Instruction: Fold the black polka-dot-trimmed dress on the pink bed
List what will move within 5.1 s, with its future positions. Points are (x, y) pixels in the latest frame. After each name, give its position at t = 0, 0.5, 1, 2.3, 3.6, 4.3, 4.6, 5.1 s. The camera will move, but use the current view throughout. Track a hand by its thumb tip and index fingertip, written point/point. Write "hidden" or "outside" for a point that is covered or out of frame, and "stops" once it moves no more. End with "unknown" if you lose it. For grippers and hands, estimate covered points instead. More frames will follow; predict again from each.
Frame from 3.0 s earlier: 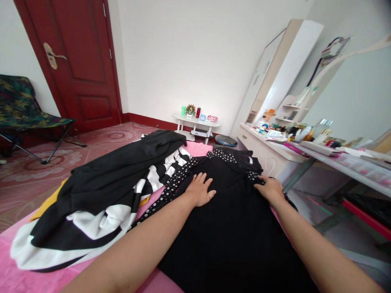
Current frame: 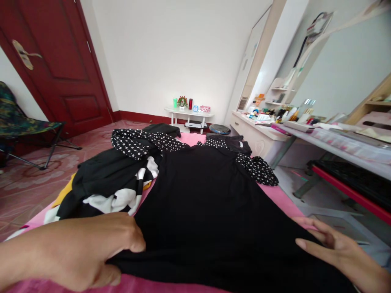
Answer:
black dress with polka-dot sleeves: hidden (203, 205) (201, 193) (205, 188) (209, 195) (208, 193) (208, 192) (206, 187)

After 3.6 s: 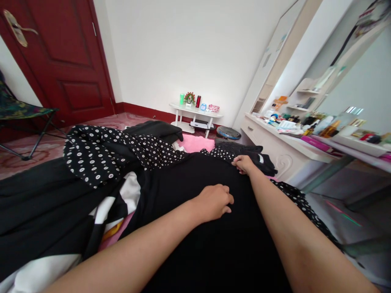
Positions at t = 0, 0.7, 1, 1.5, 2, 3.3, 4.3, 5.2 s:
black dress with polka-dot sleeves: (214, 238) (214, 239) (214, 234) (212, 224) (214, 225) outside outside (217, 268)
left hand: (231, 210)/(232, 205) (237, 218)/(238, 220) (235, 203)/(233, 189) (217, 191)/(219, 179) (219, 190)/(212, 170) outside unknown
right hand: (232, 164)/(233, 163) (231, 161)/(234, 163) (234, 162)/(235, 164) (228, 157)/(232, 155) (230, 165)/(228, 157) outside unknown

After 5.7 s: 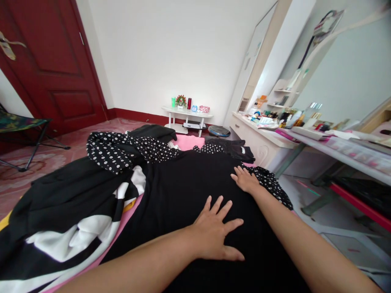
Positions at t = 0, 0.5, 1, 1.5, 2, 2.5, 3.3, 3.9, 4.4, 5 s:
black dress with polka-dot sleeves: (199, 212) (209, 218) (207, 213) (209, 217) (197, 235) (193, 232) (197, 209) (198, 215) (200, 226) (213, 240)
left hand: (249, 264)/(245, 220) (208, 194)/(198, 177) (206, 191)/(195, 172) (201, 190)/(195, 172) (195, 197)/(200, 186) (118, 239)/(136, 239) (188, 167)/(191, 164) (187, 161)/(182, 155) (202, 178)/(197, 167) (201, 178)/(196, 167)
right hand: (232, 174)/(234, 168) (226, 170)/(228, 164) (214, 169)/(216, 160) (214, 173)/(218, 163) (207, 183)/(209, 172) unknown

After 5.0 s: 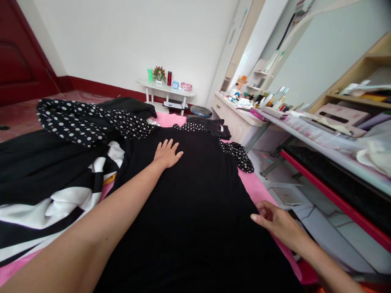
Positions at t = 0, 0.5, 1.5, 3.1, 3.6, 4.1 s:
black dress with polka-dot sleeves: (192, 199) (186, 192) (175, 182) (181, 197) (203, 182) (201, 182)
left hand: (183, 152)/(178, 143) (182, 151)/(178, 143) (77, 117)/(56, 106) (115, 227)/(106, 224) (211, 233)/(200, 226) (196, 163)/(187, 149)
right hand: (252, 214)/(255, 212) (248, 186)/(250, 180) (193, 160)/(194, 154) (187, 138)/(189, 137) unknown

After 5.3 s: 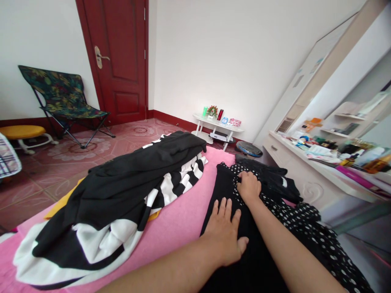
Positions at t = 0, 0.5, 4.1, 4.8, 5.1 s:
black dress with polka-dot sleeves: (257, 240) (243, 226) (267, 282) (266, 289) outside
left hand: (252, 238)/(240, 210) (251, 238)/(240, 209) (250, 239)/(242, 212) (248, 233)/(245, 217) (226, 196)/(228, 191)
right hand: (240, 181)/(239, 177) (218, 164)/(220, 160) (368, 229)/(359, 230) (357, 161)/(358, 166) (314, 265)/(299, 253)

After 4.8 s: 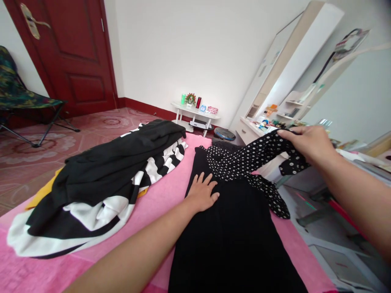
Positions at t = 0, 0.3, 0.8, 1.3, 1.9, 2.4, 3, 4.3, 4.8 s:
black dress with polka-dot sleeves: (229, 220) (225, 226) (225, 217) (223, 208) (224, 208) (226, 206) (222, 225) (226, 226) (227, 220)
left hand: (219, 192)/(217, 182) (203, 169)/(204, 166) (200, 168)/(200, 165) (211, 166)/(203, 159) (218, 169)/(214, 169) (213, 167)/(211, 161) (216, 175)/(215, 164) (208, 183)/(212, 173) (221, 197)/(223, 184)
right hand: (279, 131)/(281, 135) (240, 182)/(237, 181) outside/(199, 282) (230, 192)/(228, 188) (230, 193)/(231, 183) (230, 182)/(226, 176) (230, 186)/(228, 179) unknown

